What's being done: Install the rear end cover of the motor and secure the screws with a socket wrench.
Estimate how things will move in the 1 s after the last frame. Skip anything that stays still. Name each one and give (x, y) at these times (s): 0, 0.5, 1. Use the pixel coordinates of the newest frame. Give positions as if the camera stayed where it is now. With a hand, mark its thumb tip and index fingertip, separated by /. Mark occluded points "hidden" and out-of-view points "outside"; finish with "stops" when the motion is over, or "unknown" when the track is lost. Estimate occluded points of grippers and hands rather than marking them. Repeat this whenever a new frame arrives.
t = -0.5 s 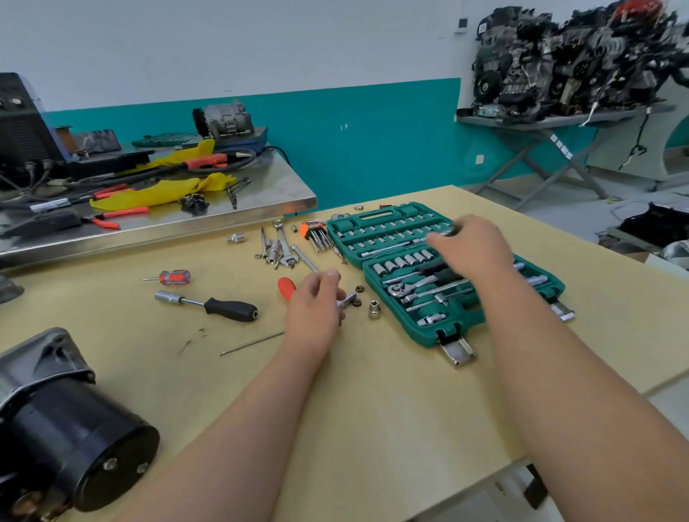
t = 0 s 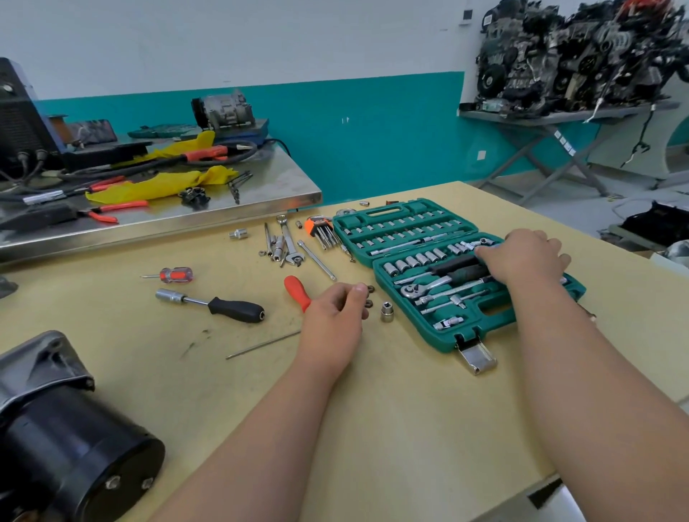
chrome deep socket: (440, 245) (419, 259) (494, 249)
left hand: (356, 279)/(368, 296) (362, 289)/(370, 304) (363, 294)/(369, 310)
right hand: (479, 247)/(514, 248) (411, 268)/(411, 238) (492, 250)/(530, 251)

